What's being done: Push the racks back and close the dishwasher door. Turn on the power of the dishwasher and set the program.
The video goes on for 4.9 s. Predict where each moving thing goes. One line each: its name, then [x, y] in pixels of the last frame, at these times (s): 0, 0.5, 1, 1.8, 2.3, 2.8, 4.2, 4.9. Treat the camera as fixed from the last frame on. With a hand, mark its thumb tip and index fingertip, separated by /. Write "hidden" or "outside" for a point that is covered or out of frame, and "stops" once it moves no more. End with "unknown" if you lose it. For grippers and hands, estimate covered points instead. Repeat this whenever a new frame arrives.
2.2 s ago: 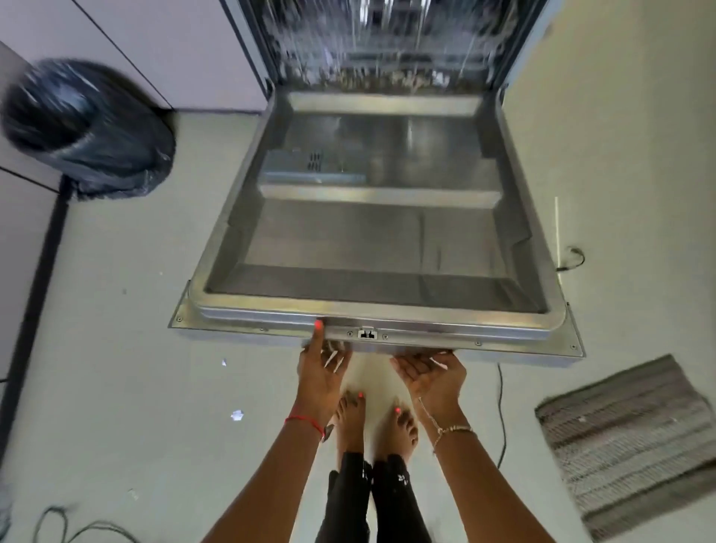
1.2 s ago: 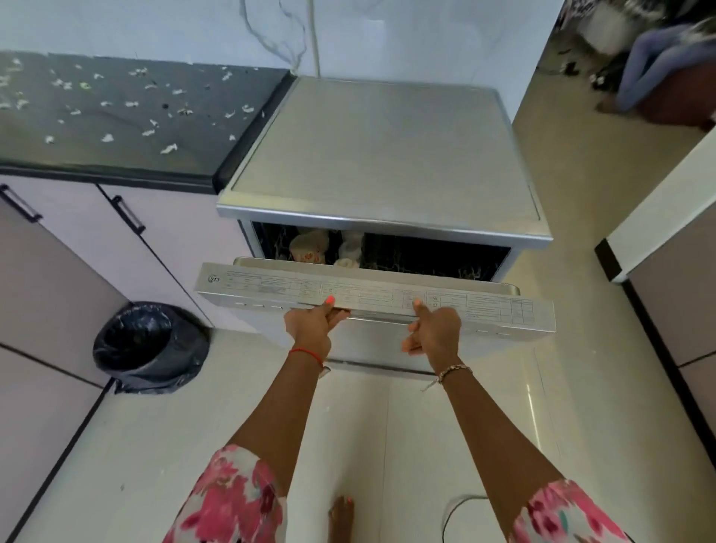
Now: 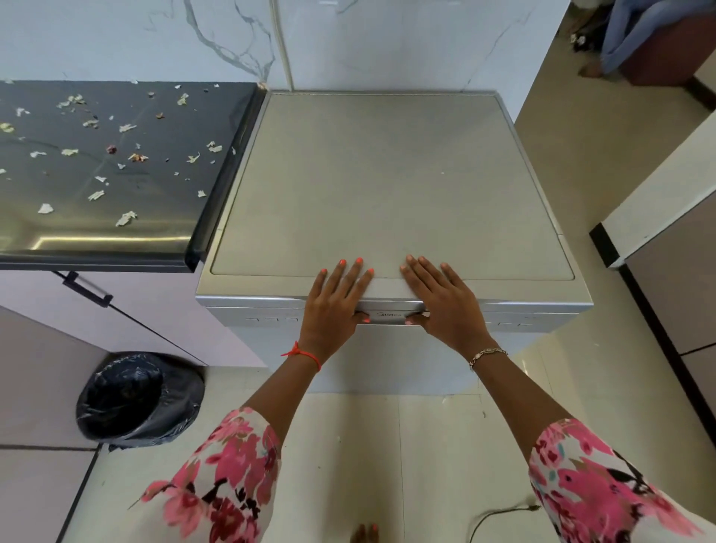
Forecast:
silver dishwasher door: [389, 345] [375, 341] stops
left hand: [363, 320]/[366, 271] [354, 254]/[342, 233] [299, 151]/[291, 142] [292, 107]/[287, 95] [290, 99]/[288, 93] [292, 111]/[286, 100] [218, 327]/[217, 286] [239, 312]/[218, 307]
right hand: [408, 324]/[405, 267] [391, 245]/[398, 252] [340, 124]/[348, 137] outside outside [295, 42]/[309, 27] [274, 351]/[283, 333] [267, 331]/[264, 313]

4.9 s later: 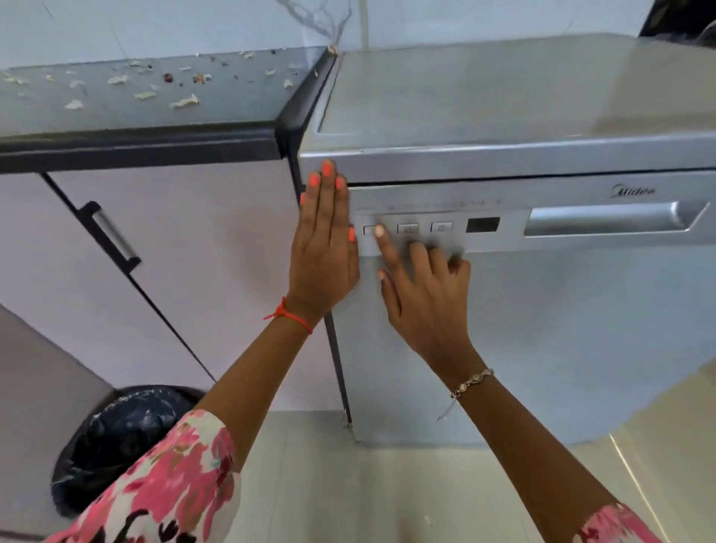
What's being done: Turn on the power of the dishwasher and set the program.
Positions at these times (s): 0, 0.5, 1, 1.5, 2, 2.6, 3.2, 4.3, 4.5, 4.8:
left hand: [350, 220]/[335, 173] [342, 219]/[327, 176] [339, 223]/[323, 180] [347, 235]/[327, 196] [352, 235]/[327, 196] [353, 235]/[327, 199] [357, 239]/[341, 204] [323, 219]/[349, 166] [306, 246]/[306, 188] [272, 215]/[246, 167]
right hand: [385, 267]/[390, 222] [392, 254]/[385, 216] [407, 290]/[394, 262] [407, 281]/[394, 255] [407, 285]/[392, 257] [408, 286]/[393, 257] [409, 287]/[392, 257] [495, 233]/[495, 249] [500, 214]/[501, 234] [424, 155]/[436, 190]

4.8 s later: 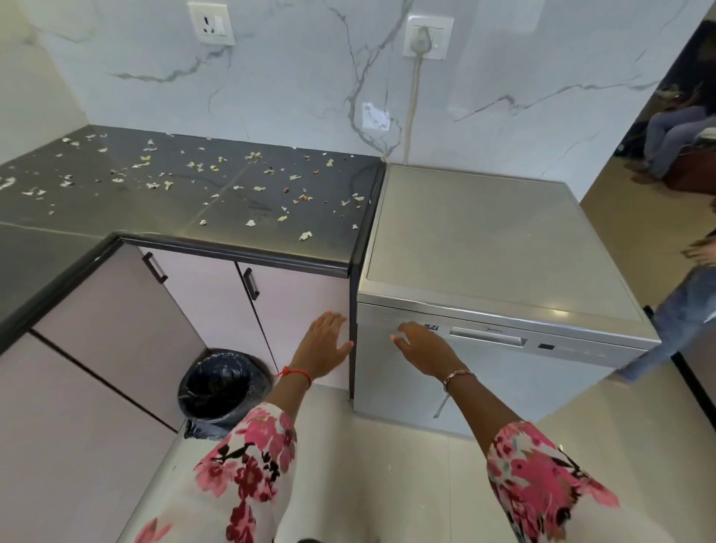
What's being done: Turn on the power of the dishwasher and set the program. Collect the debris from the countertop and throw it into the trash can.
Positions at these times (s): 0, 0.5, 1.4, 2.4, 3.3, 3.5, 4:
bunch of peel scraps: [300, 202] [300, 202] [300, 202] [289, 218] [284, 220] [260, 225] [256, 214]
left hand: [352, 339]/[343, 313] [289, 277]/[284, 259] [261, 218]/[262, 207] [256, 208]/[253, 195] [251, 204]/[256, 198] [245, 202]/[251, 193] [189, 193]/[196, 188]
right hand: [395, 335]/[401, 334] [338, 259]/[345, 259] [306, 221]/[338, 219] [277, 190]/[284, 181] [271, 213]/[297, 211] [247, 206]/[266, 201] [237, 205]/[269, 203]

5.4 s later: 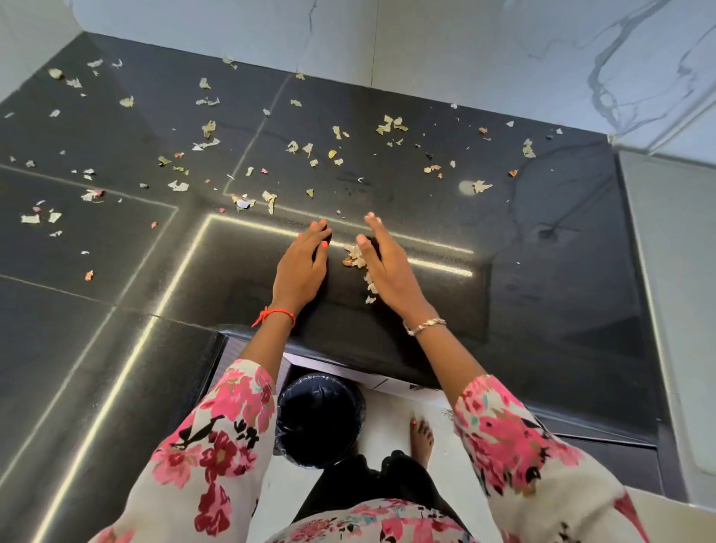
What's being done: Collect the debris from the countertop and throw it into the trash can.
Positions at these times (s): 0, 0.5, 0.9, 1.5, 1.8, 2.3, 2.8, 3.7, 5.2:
bunch of peel scraps: [360, 264] [357, 245] [369, 236] stops
left hand: [322, 241]/[329, 226] [324, 241]/[331, 224] [344, 198]/[348, 188] [393, 158]/[390, 141] [393, 156]/[388, 138] [393, 157]/[389, 138] [390, 154]/[383, 134] [386, 152]/[378, 134] [312, 197]/[312, 180]
right hand: [355, 240]/[367, 216] [341, 253]/[365, 210] [499, 236]/[551, 240] [514, 152]/[542, 141] [464, 150]/[469, 136] [497, 142]/[510, 128] [435, 150]/[439, 130] [466, 119]/[463, 111] [352, 170]/[346, 142]

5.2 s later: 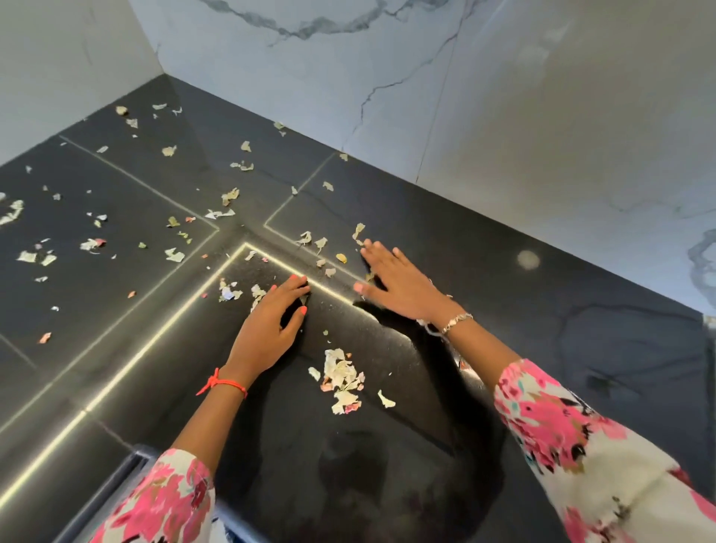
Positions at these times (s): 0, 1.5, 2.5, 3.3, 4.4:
bunch of peel scraps: [341, 381] [341, 381] [338, 381] [338, 380] [267, 394]
left hand: [302, 306]/[310, 284] [303, 302]/[307, 280] [298, 302]/[306, 275] [296, 341]/[307, 313] [272, 353]/[302, 341]
right hand: [356, 287]/[363, 247] [438, 349]/[490, 341] [307, 347]/[306, 314] [339, 393]/[362, 349] [276, 385]/[268, 355]

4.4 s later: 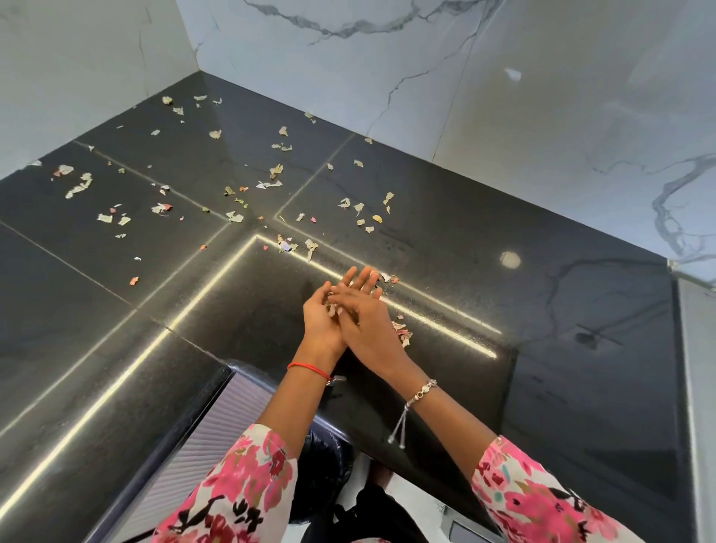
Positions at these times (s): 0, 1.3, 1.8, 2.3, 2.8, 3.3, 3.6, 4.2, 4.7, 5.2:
bunch of peel scraps: [339, 310] [327, 331] [327, 331] [315, 338] [307, 341] [298, 351] [298, 355] [304, 374] [276, 410] [300, 463]
left hand: [335, 285]/[361, 272] [320, 308]/[328, 302] [320, 309]/[328, 301] [324, 314]/[333, 306] [304, 318]/[306, 317] [294, 326]/[296, 326] [296, 332]/[296, 332] [303, 349]/[312, 344] [274, 401]/[278, 385] [314, 444]/[310, 439]
right hand: [346, 302]/[335, 283] [356, 333]/[357, 299] [375, 352]/[365, 344] [343, 322]/[316, 314] [362, 326]/[373, 303] [354, 367]/[333, 333] [364, 397]/[349, 380] [303, 377]/[288, 369] [403, 293]/[434, 274] [315, 426]/[316, 367]

